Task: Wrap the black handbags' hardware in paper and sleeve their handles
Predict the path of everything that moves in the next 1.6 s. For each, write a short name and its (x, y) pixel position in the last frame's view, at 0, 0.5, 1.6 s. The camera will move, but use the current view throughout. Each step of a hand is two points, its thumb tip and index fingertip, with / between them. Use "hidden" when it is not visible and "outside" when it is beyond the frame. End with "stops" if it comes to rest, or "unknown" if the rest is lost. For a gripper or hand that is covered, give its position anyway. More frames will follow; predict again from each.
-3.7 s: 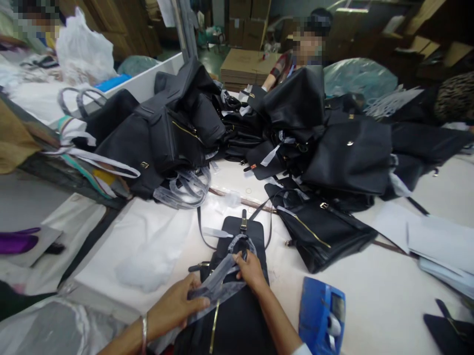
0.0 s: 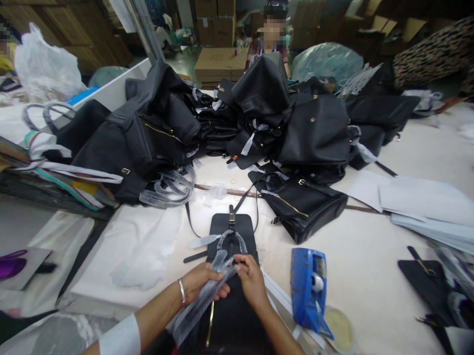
left hand: (226, 275)/(226, 277) (228, 271)/(229, 275) (224, 263)/(225, 277)

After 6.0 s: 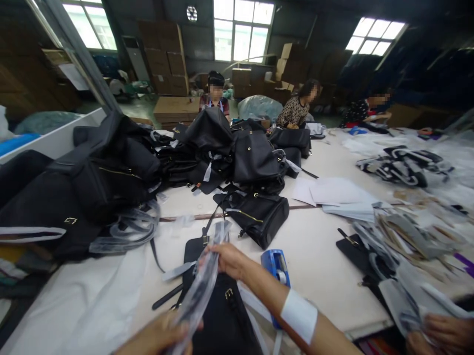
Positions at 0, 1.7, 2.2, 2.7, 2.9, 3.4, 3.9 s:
black backpack with plastic-sleeved handles: (211, 311) hidden (284, 201) (284, 201) (284, 201) (284, 201) hidden
black handbag with gold zipper: (258, 216) (258, 216) (263, 214) (259, 198) (258, 198) (256, 200) (261, 210)
small white paper sheet: hidden hidden hidden (275, 222) (275, 222) (270, 221) (301, 221)
right hand: (211, 243)/(207, 249) (285, 226)/(290, 229) (280, 226)/(280, 230) (286, 231)/(284, 232) (288, 231)/(284, 227) (272, 216)/(278, 215) (311, 230)/(310, 232)

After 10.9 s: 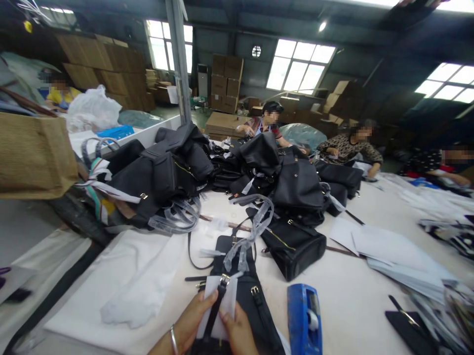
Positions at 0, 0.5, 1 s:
left hand: (217, 291)/(226, 289) (225, 287)/(233, 289) (230, 289)/(234, 287)

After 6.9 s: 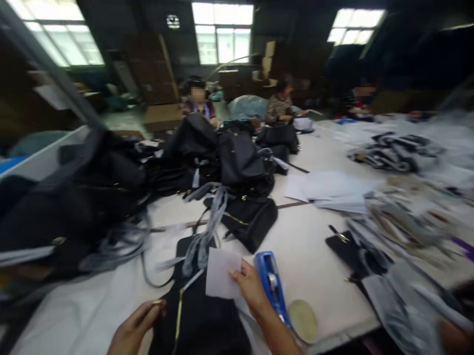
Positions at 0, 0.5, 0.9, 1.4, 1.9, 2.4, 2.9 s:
black backpack with plastic-sleeved handles: (199, 306) (177, 318) (172, 317) (172, 318) (173, 304) stops
small white paper sheet: (223, 273) (148, 333) (139, 337) (134, 339) (140, 331) (146, 327) (146, 330)
left hand: (159, 306)/(159, 304) (136, 318)/(143, 317) (130, 318)/(138, 306) (131, 317)/(147, 303) (131, 312)/(147, 302) (132, 313)/(150, 303) (139, 311)/(154, 301)
right hand: (229, 271)/(226, 261) (148, 328)/(149, 310) (142, 331)/(145, 309) (142, 330)/(143, 308) (146, 331)/(152, 305) (150, 326)/(157, 303) unknown

